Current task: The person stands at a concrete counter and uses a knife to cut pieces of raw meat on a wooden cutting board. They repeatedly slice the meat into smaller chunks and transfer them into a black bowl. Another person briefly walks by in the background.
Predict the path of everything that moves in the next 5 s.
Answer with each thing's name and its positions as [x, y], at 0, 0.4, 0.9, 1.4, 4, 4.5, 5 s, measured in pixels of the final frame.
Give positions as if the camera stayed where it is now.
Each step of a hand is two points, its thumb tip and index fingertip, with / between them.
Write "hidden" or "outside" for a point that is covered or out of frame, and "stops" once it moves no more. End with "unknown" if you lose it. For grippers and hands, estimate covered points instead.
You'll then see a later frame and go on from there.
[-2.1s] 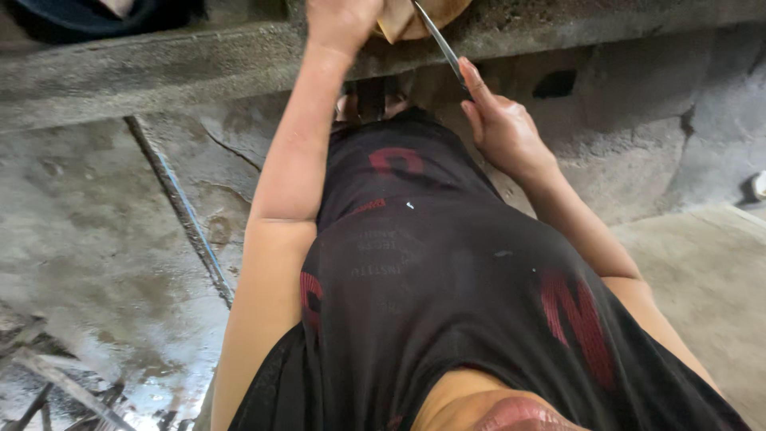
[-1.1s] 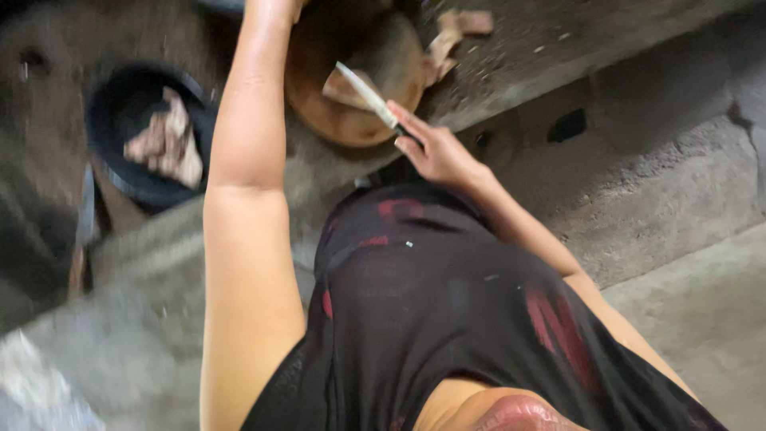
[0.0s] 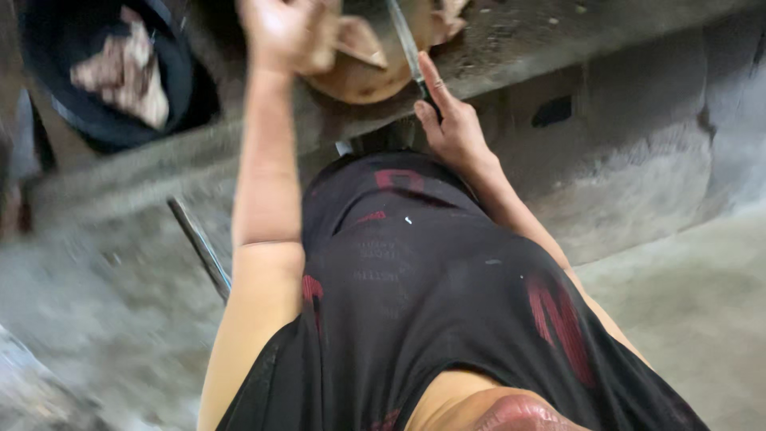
small black-handled knife: [409, 50] [406, 65] [404, 60] [385, 61] [422, 101] [479, 73] [428, 52]
triangular slice of pork skin: [358, 41] [357, 64] [337, 81] [347, 77] hidden hidden hidden
right hand: [418, 107]/[426, 55] [412, 106]/[401, 62] [415, 93]/[404, 47] [412, 103]/[388, 67] [450, 137]/[435, 94] [478, 117]/[497, 69] [452, 108]/[455, 61]

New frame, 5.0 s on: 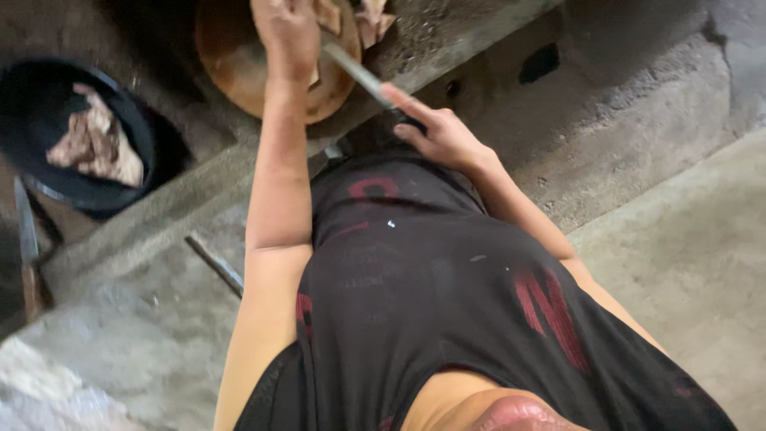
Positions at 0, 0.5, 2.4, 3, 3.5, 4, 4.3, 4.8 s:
small black-handled knife: [365, 79] [351, 71] [347, 71] [417, 17] outside outside stops
wooden-handled knife: [27, 245] hidden hidden [35, 230] outside outside outside outside
right hand: [398, 132]/[386, 87] [368, 120]/[347, 82] [359, 143]/[337, 103] [392, 52]/[388, 16] outside outside outside outside

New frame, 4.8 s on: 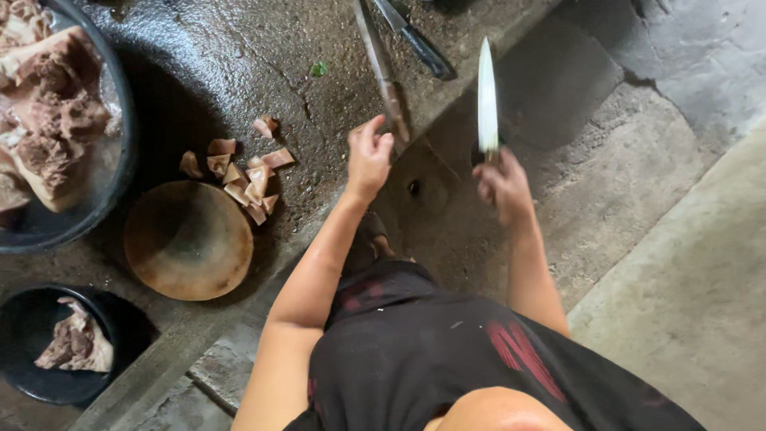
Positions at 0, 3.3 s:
large pointed knife: [487, 105] [330, 238]
left hand: [387, 139]/[378, 121] [176, 257]/[176, 254]
right hand: [485, 172]/[492, 144] [348, 290]/[351, 254]

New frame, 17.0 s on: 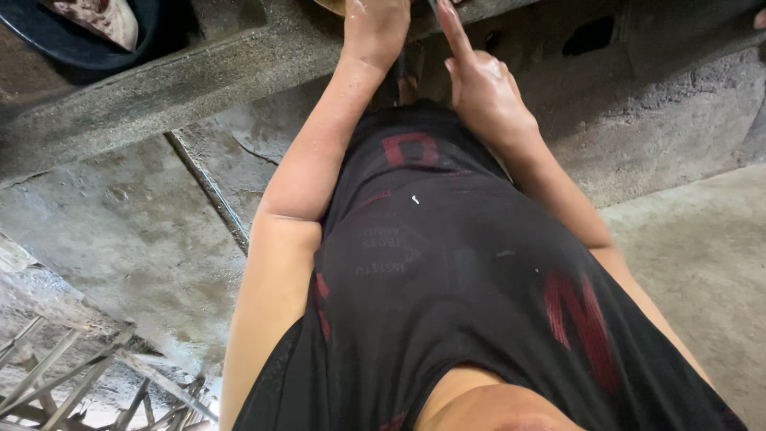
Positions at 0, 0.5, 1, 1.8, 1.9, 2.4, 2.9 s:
large pointed knife: [436, 7] [467, 14] [422, 22] outside [462, 6] [409, 53] [472, 19]
pale fatty meat chunk: hidden hidden [275, 9] [275, 9] [275, 9] [302, 27] [343, 11]
right hand: [451, 65]/[450, 3] [463, 30]/[465, 1] [437, 82]/[434, 26] [476, 39]/outside [473, 51]/outside [442, 118]/[438, 60] [476, 101]/[496, 38]

